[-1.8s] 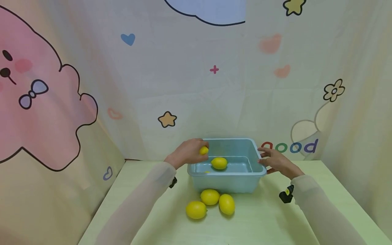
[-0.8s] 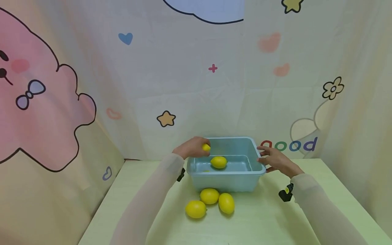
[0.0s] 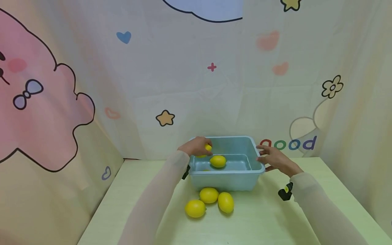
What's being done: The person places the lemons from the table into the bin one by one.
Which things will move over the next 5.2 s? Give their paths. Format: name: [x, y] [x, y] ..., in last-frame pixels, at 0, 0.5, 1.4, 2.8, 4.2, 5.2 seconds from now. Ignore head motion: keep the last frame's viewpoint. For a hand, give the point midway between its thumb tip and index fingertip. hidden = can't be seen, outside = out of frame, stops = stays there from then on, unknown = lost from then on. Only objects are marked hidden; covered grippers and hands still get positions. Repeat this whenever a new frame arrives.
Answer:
yellow lemon: [205, 150] [204, 152] [204, 162] stops
left hand: [214, 149] [214, 149] [215, 148] [210, 163] [209, 197] [208, 203]

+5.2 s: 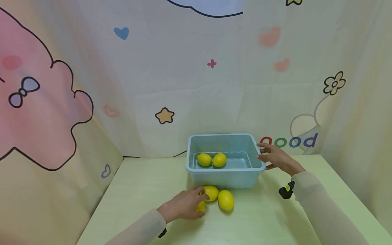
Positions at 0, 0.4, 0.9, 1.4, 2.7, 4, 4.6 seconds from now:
yellow lemon: [197, 206] [197, 208] [197, 210] [196, 212] [198, 195] [197, 153] [203, 138]
left hand: [208, 201] [207, 205] [206, 206] [204, 210] [206, 193] [206, 154] [211, 140]

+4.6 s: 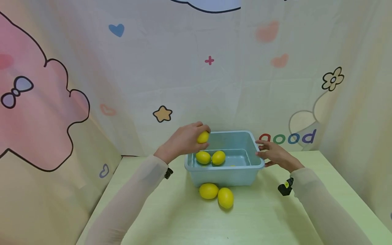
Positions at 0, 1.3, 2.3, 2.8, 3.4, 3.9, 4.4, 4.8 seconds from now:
yellow lemon: [202, 137] [200, 126] [199, 141] [202, 144] [202, 147] [199, 162] stops
left hand: [210, 139] [210, 130] [211, 141] [214, 143] [213, 147] [211, 150] [214, 147] [214, 149]

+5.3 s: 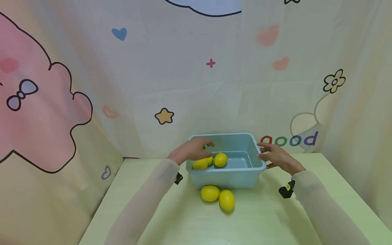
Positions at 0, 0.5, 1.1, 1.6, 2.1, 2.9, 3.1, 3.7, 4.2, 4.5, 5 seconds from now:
yellow lemon: [210, 193] [210, 193] [210, 193] [210, 193] [210, 193] [209, 195] [209, 197] [207, 205] [204, 211] [204, 214] [202, 216]
left hand: [215, 149] [214, 156] [215, 172] [217, 185] [216, 193] [214, 194] [214, 194] [211, 200] [209, 208] [209, 211] [207, 215]

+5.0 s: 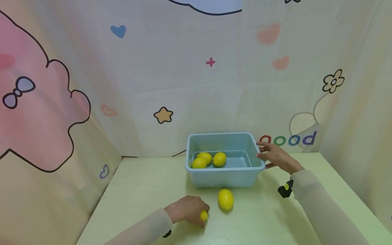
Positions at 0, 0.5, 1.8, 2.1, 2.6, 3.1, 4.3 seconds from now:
yellow lemon: [202, 215] [204, 208] [216, 176] [219, 164] [220, 148] [220, 137] [218, 144]
left hand: [206, 214] [209, 206] [222, 176] [225, 167] [227, 150] [227, 140] [226, 145]

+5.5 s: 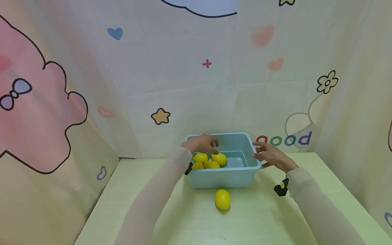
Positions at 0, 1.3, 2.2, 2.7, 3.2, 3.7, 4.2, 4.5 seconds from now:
left hand: [219, 149] [230, 164] [238, 189] [234, 198] [230, 205] [229, 206] [226, 205] [224, 206]

